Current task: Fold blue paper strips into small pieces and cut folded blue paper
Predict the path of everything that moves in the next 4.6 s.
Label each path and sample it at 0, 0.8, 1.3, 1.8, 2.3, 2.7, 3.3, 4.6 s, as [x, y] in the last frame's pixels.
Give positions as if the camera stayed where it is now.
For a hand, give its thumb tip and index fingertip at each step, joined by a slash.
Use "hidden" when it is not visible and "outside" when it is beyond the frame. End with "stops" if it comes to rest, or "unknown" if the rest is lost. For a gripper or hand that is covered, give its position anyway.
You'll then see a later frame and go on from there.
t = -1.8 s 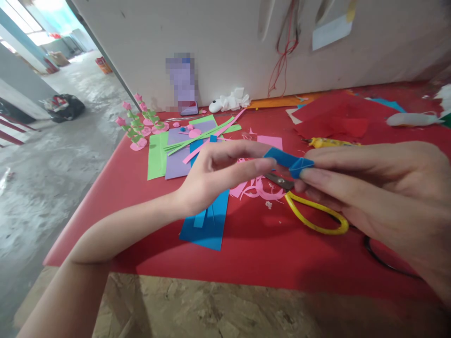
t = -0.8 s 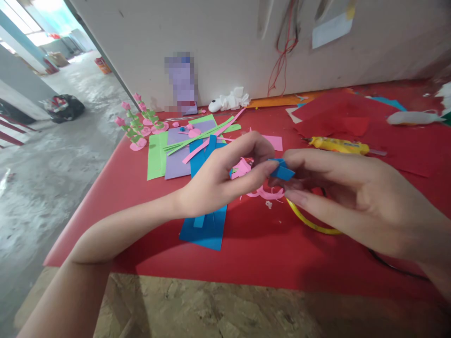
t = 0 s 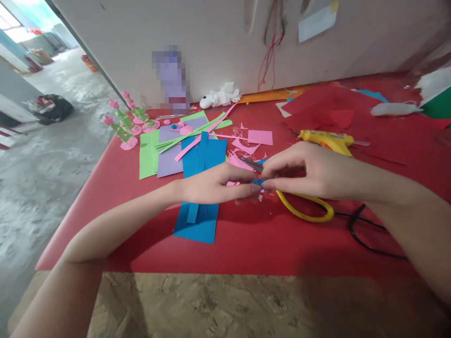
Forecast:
folded blue paper strip: [259, 182] [235, 185] [232, 178] [228, 173] [230, 178] [231, 180] [232, 180] [229, 187]
scissors with yellow and red handles: [278, 186] [278, 186] [280, 180] [292, 194] [281, 197] [280, 200] [278, 200] [269, 178]
left hand: [264, 188]/[253, 203] [238, 187]/[232, 202] [233, 179]/[227, 195] [230, 175]/[225, 195] [231, 182]/[221, 201] [234, 183]/[219, 201] [232, 183]/[227, 203] [237, 189]/[225, 208]
right hand: [262, 184]/[270, 194] [246, 173]/[247, 182] [297, 191]/[287, 169] [287, 204]/[267, 184] [285, 200]/[270, 182] [288, 204]/[272, 183] [283, 206]/[269, 183] [280, 188]/[285, 172]

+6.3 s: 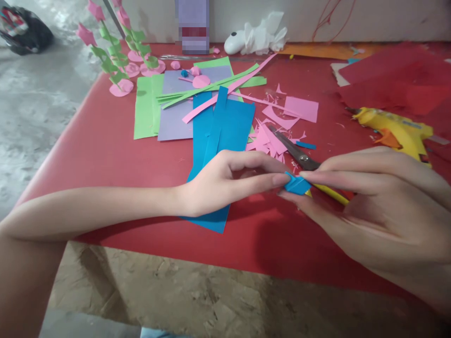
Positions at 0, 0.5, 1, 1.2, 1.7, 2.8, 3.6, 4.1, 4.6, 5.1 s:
folded blue paper strip: [297, 184] [294, 184] [296, 186] [298, 185] [289, 200] [289, 196] [286, 188] [276, 187] stops
left hand: [292, 181]/[291, 188] [288, 186]/[288, 189] [294, 188]/[286, 192] [304, 193]/[290, 193] [310, 202]/[273, 203] [288, 195]/[255, 203] [281, 190]/[267, 209] [273, 189]/[259, 209] [273, 178]/[262, 203] [283, 187]/[275, 201]
right hand: [294, 187]/[300, 179] [288, 190]/[290, 179] unknown

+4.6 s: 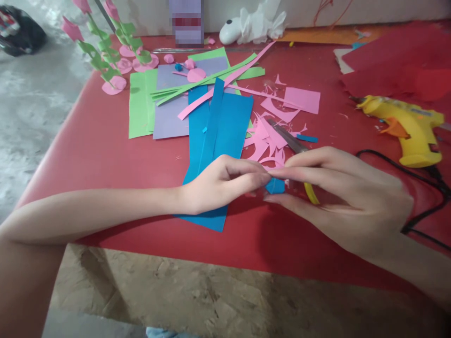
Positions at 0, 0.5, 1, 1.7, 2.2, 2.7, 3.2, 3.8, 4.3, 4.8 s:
left hand: [271, 174]/[261, 201] [282, 184]/[274, 198] [277, 175]/[264, 190] [270, 181]/[266, 203] [271, 182]/[265, 203] [273, 184]/[267, 205] [274, 190]/[267, 196] [274, 197]/[275, 188] [278, 202]/[267, 204] [273, 188]/[262, 199]
right hand: [270, 188]/[271, 178] [274, 191]/[278, 183] [279, 178]/[281, 179] [276, 187]/[267, 182] [282, 187]/[266, 178] [277, 188]/[272, 186] [276, 188]/[277, 185] [283, 184]/[278, 193] [285, 182]/[276, 191] [276, 189]/[277, 185]

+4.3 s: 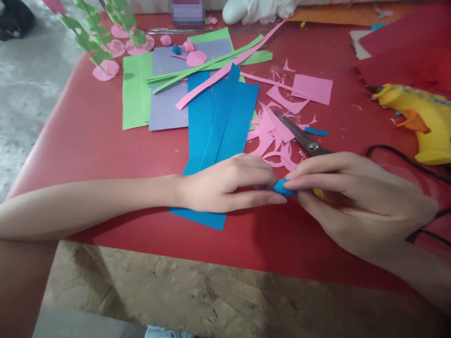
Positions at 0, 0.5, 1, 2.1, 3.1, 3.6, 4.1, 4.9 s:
folded blue paper strip: [284, 188] [281, 181] [281, 188] [271, 202] [267, 204] [266, 206] [273, 193] [270, 199]
left hand: [285, 200]/[272, 202] [280, 185]/[267, 196] [280, 196]/[269, 197] [265, 199]/[248, 199] [262, 200]/[245, 202] [262, 201]/[245, 201] [274, 200]/[249, 211] [272, 210]/[260, 195]
right hand: [294, 179]/[284, 189] [282, 186]/[285, 182] [274, 196]/[286, 211] [272, 200]/[286, 228] [262, 205]/[289, 232] [264, 206]/[289, 233] [271, 193]/[279, 211] [273, 199]/[280, 217]

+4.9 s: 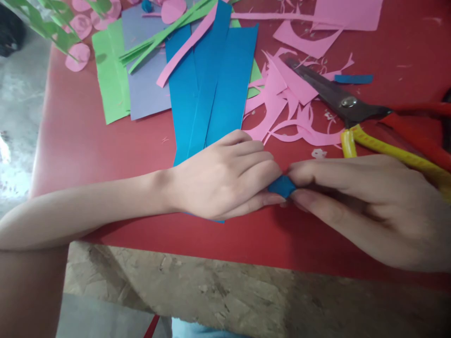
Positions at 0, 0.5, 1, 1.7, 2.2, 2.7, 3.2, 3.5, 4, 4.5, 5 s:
folded blue paper strip: [282, 187] [275, 190] [273, 192] [272, 191] [274, 191] [274, 189] [273, 195] [273, 195] [272, 197] [272, 201] [281, 184]
left hand: [284, 203]/[268, 182] [280, 206]/[258, 190] [274, 209]/[259, 188] [276, 207]/[259, 187] [276, 204]/[258, 188] [275, 202]/[257, 189] [276, 208]/[256, 192] [274, 206]/[258, 193] [272, 206]/[259, 194] [271, 206]/[254, 201] [282, 201]/[268, 184]
right hand: [285, 187]/[297, 208] [286, 187]/[290, 211] [298, 187]/[275, 202] [289, 197]/[283, 213] [299, 230]/[282, 223] [287, 191]/[278, 206] [290, 198]/[287, 216] [291, 198]/[277, 210] [291, 207]/[278, 213] [286, 211]/[273, 213] unknown

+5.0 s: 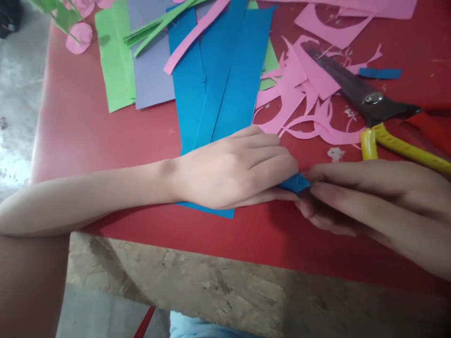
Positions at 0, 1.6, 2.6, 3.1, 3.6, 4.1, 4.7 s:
folded blue paper strip: [296, 183] [294, 191] [288, 201] [288, 198] [284, 197] [283, 203] [281, 203]
left hand: [299, 201]/[279, 183] [291, 199]/[284, 183] [289, 216]/[278, 189] [297, 219]/[278, 188] [295, 219]/[272, 191] [285, 220]/[273, 197] [283, 215]/[268, 199]

